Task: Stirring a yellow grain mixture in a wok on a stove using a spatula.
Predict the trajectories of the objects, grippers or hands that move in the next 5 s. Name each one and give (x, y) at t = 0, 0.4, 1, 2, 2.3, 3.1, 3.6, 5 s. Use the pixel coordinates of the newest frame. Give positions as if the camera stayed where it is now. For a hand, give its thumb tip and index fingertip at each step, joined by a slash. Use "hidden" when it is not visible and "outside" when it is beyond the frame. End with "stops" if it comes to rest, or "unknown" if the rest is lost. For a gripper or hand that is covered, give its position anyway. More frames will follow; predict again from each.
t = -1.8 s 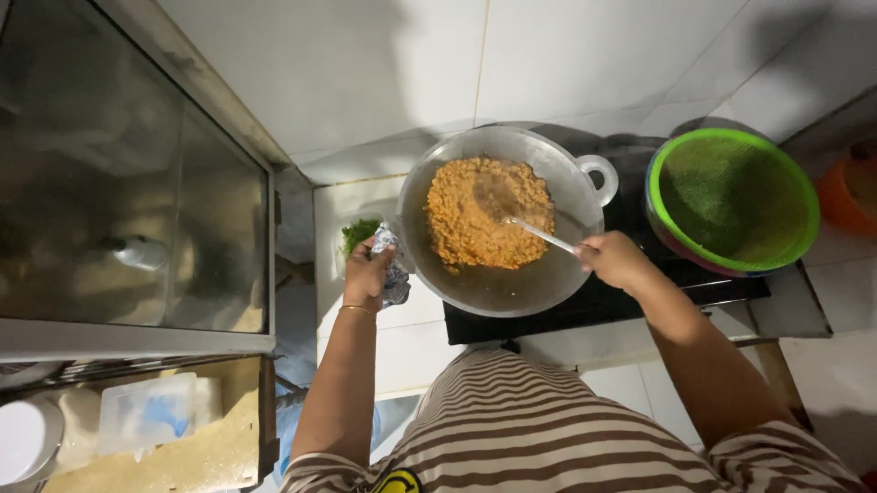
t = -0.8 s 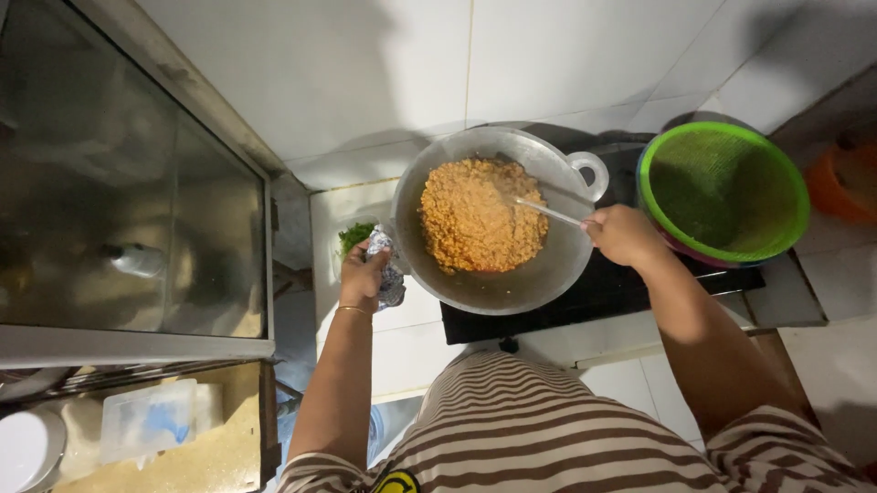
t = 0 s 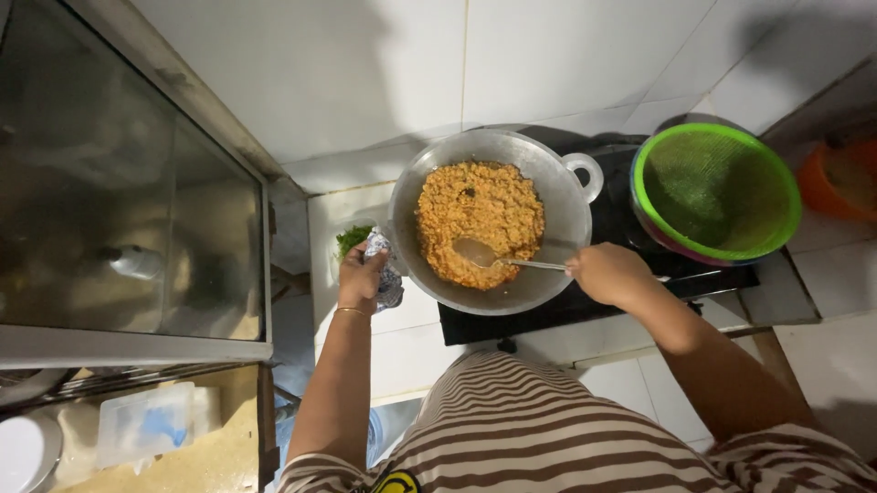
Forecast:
metal spatula: (528, 263) (534, 255) (540, 249) (532, 254) (534, 254) (533, 256) (532, 249) (539, 223)
right hand: (569, 265)/(573, 275) (591, 259)/(588, 262) (599, 262)/(594, 262) (593, 270)/(586, 268) (591, 271)/(586, 270) (590, 270)/(585, 268) (590, 265)/(582, 262) (598, 250)/(590, 246)

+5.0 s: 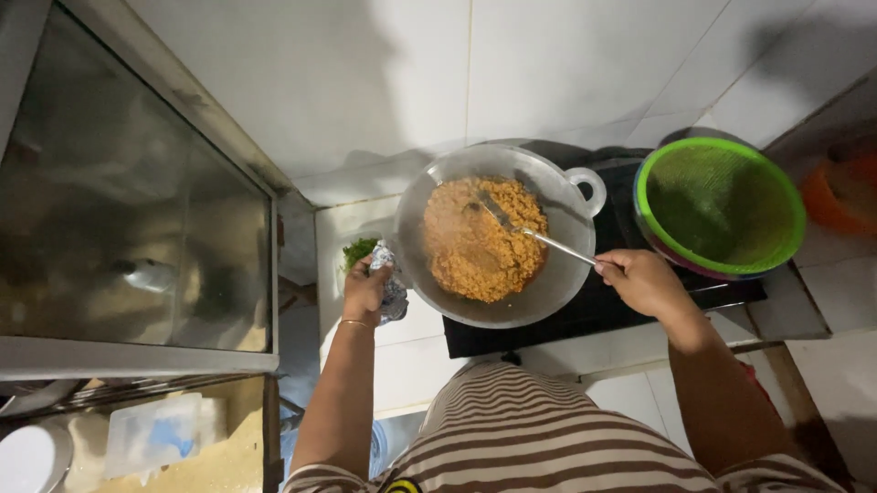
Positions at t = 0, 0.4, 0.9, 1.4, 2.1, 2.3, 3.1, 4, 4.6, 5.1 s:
metal spatula: (543, 238) (540, 244) (538, 248) (549, 242) (567, 220) (544, 225) (581, 190) (570, 208) (512, 146) (510, 181)
right hand: (601, 265)/(594, 261) (598, 270)/(590, 265) (595, 272)/(589, 267) (609, 254)/(606, 255) (592, 213)/(599, 229) (573, 232)/(579, 245) (613, 182)/(618, 204) (622, 203)/(605, 202) (528, 136)/(533, 137) (525, 157)/(526, 163)

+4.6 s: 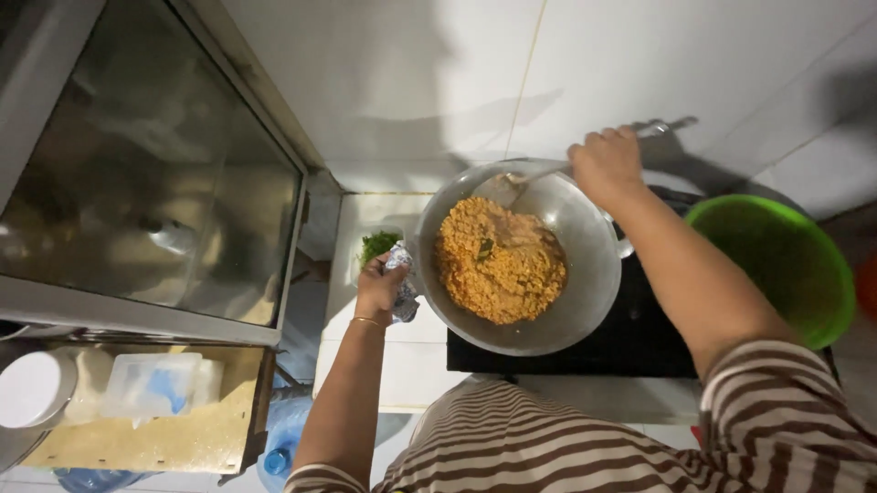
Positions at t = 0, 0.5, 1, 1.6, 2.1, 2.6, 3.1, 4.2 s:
metal spatula: (555, 170) (546, 207) (626, 203) (562, 263) (559, 261) (593, 250) (570, 270) (549, 280)
right hand: (574, 163)/(579, 165) (567, 186)/(567, 191) (680, 191)/(670, 214) (583, 261)/(587, 277) (593, 275)/(590, 276) (644, 278)/(641, 279) (597, 287)/(601, 299) (562, 286)/(574, 302)

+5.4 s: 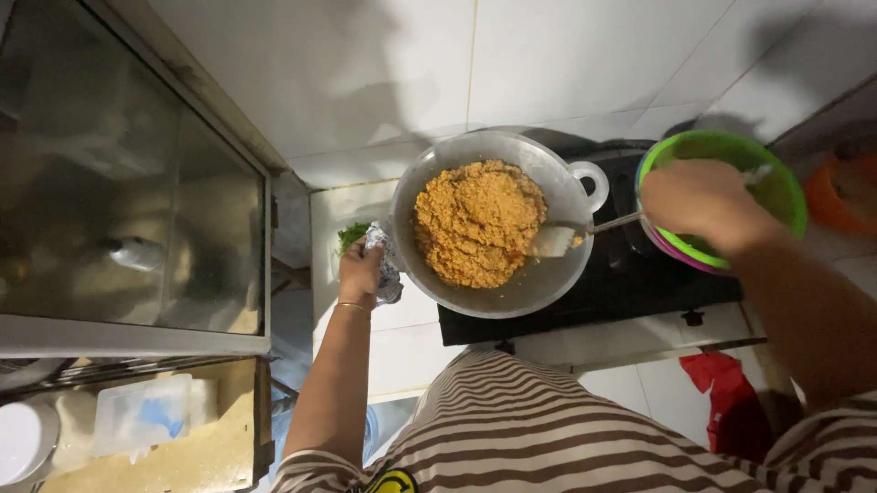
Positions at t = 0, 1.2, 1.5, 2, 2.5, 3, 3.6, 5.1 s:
metal spatula: (612, 225) (540, 229) (565, 223) (586, 260) (518, 250) (544, 235) (572, 264) (612, 230)
right hand: (678, 200)/(678, 223) (573, 245)/(575, 245) (616, 243)/(612, 250) (616, 246)/(629, 261) (531, 252)/(542, 269) (584, 253)/(584, 255) (612, 261)/(615, 266) (664, 212)/(665, 244)

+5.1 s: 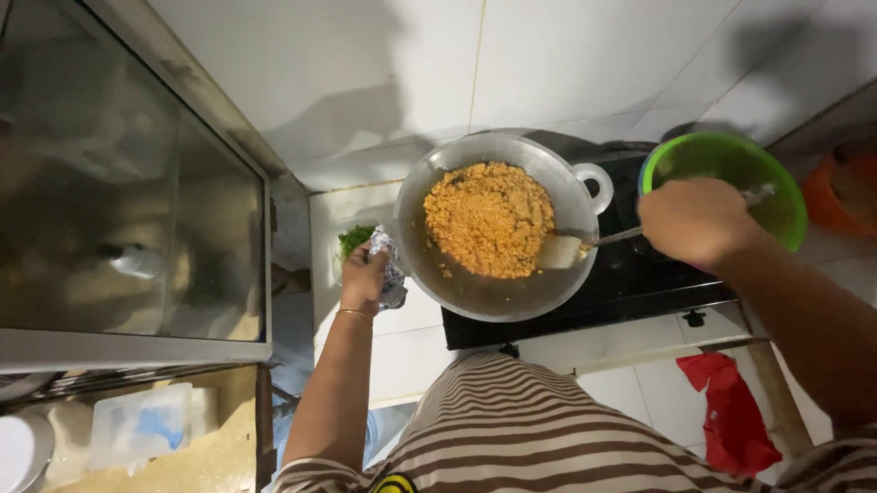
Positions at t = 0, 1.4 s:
metal spatula: (623, 234) (596, 197)
right hand: (677, 217)/(677, 248) (628, 199)/(633, 209)

